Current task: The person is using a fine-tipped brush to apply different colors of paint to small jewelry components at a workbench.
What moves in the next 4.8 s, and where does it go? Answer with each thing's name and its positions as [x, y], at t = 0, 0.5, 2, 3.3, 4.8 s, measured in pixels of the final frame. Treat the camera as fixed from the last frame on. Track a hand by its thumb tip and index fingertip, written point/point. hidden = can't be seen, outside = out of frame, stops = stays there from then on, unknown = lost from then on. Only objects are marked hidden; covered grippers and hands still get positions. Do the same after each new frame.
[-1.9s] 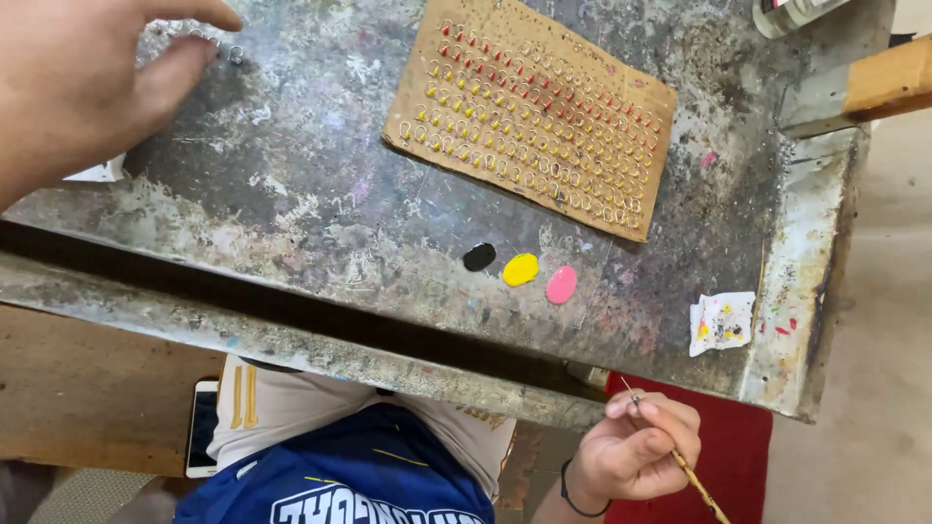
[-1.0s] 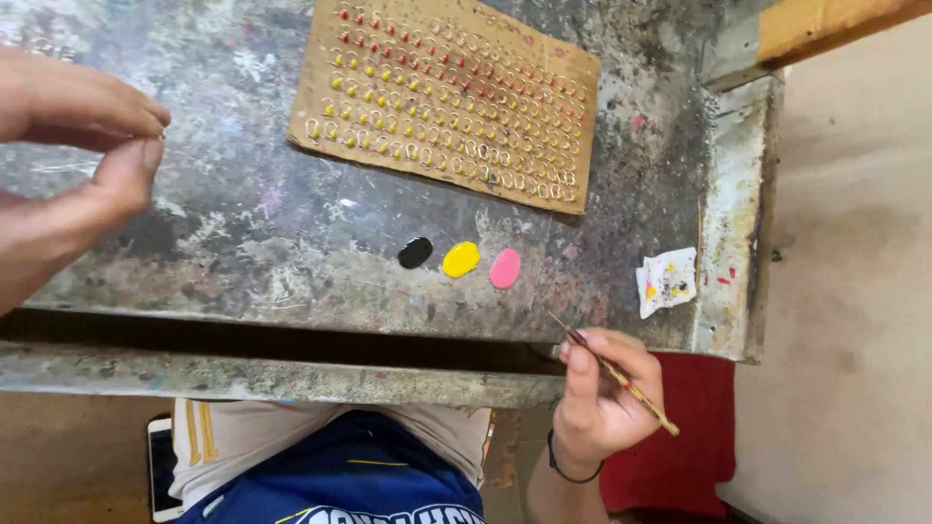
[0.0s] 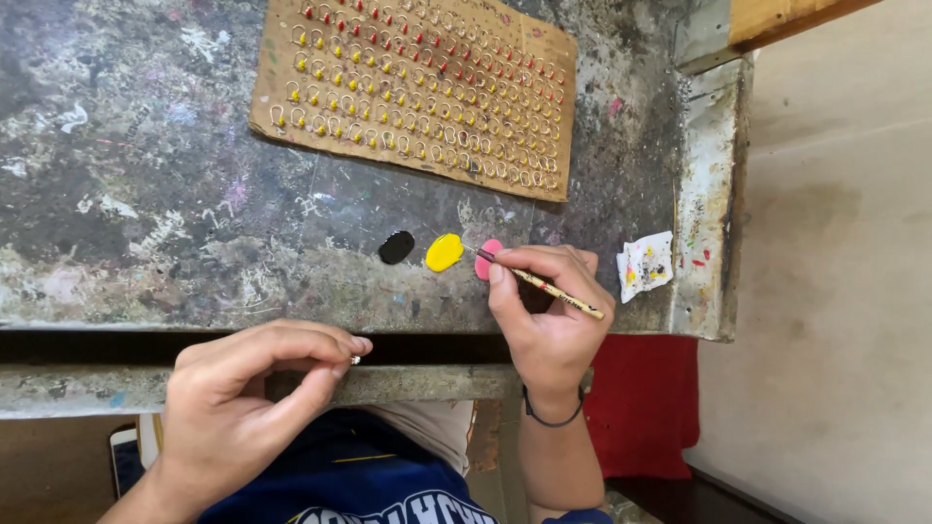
fine-tipped paint brush: [536, 281] [546, 282] [434, 385] [435, 386] [455, 384]
left hand: [340, 358]/[345, 369] [341, 356]/[335, 368] [340, 351]/[331, 360] [339, 351]/[331, 361] [328, 352]/[325, 367]
right hand: [495, 261]/[499, 264] [511, 265]/[517, 266] [392, 369]/[417, 370] [391, 367]/[415, 369] [414, 367]/[441, 363]

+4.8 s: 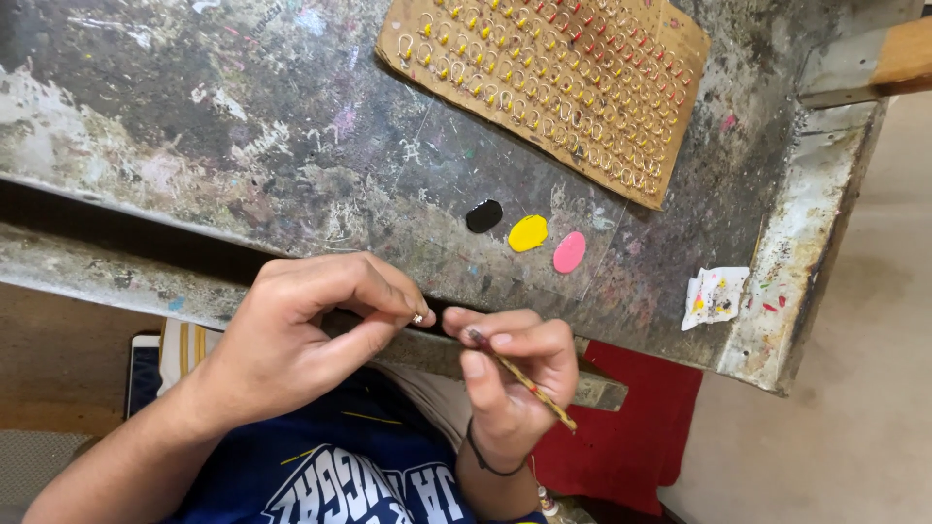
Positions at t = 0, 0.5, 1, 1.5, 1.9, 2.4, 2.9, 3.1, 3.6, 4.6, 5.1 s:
fine-tipped paint brush: [517, 374] [722, 352] [745, 395] [637, 314] [629, 309] [632, 393] [501, 367] stops
right hand: [478, 346]/[506, 349] [713, 311]/[723, 323] [725, 343]/[734, 345] [614, 288]/[618, 288] [609, 284]/[614, 284] [607, 364]/[618, 358] [459, 341]/[483, 348] stops

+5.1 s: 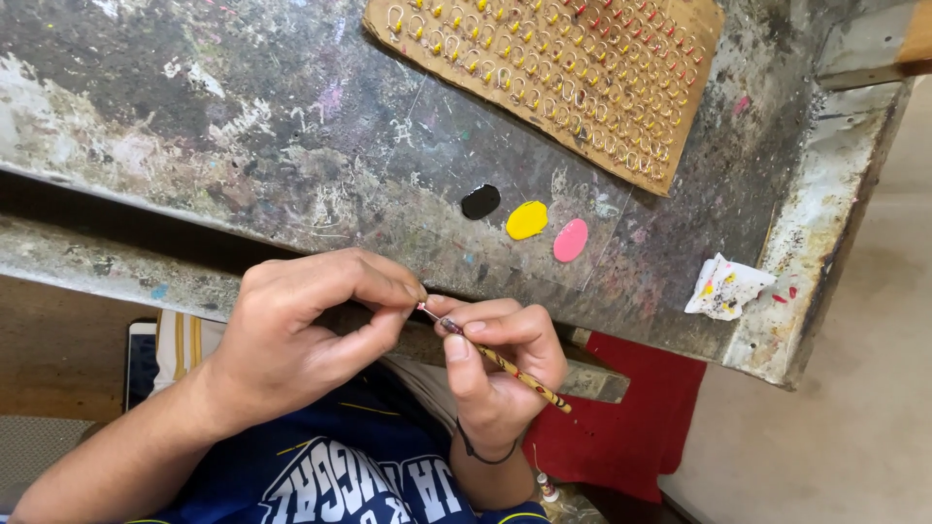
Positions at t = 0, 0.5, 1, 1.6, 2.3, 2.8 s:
fine-tipped paint brush: [498, 360] [495, 361] [503, 368] [735, 364] [715, 358] [715, 412]
small metal jewelry piece: [421, 306] [419, 305] [417, 305] [405, 304] [409, 305] [449, 254]
left hand: [405, 302]/[402, 309] [404, 303]/[400, 309] [400, 300]/[397, 311] [392, 290]/[384, 315] [397, 299]/[382, 318] [430, 247]/[444, 242]
right hand: [453, 334]/[476, 337] [451, 334]/[474, 339] [461, 345]/[484, 343] [739, 318]/[737, 335] [712, 332]/[719, 340] [720, 373]/[727, 351]

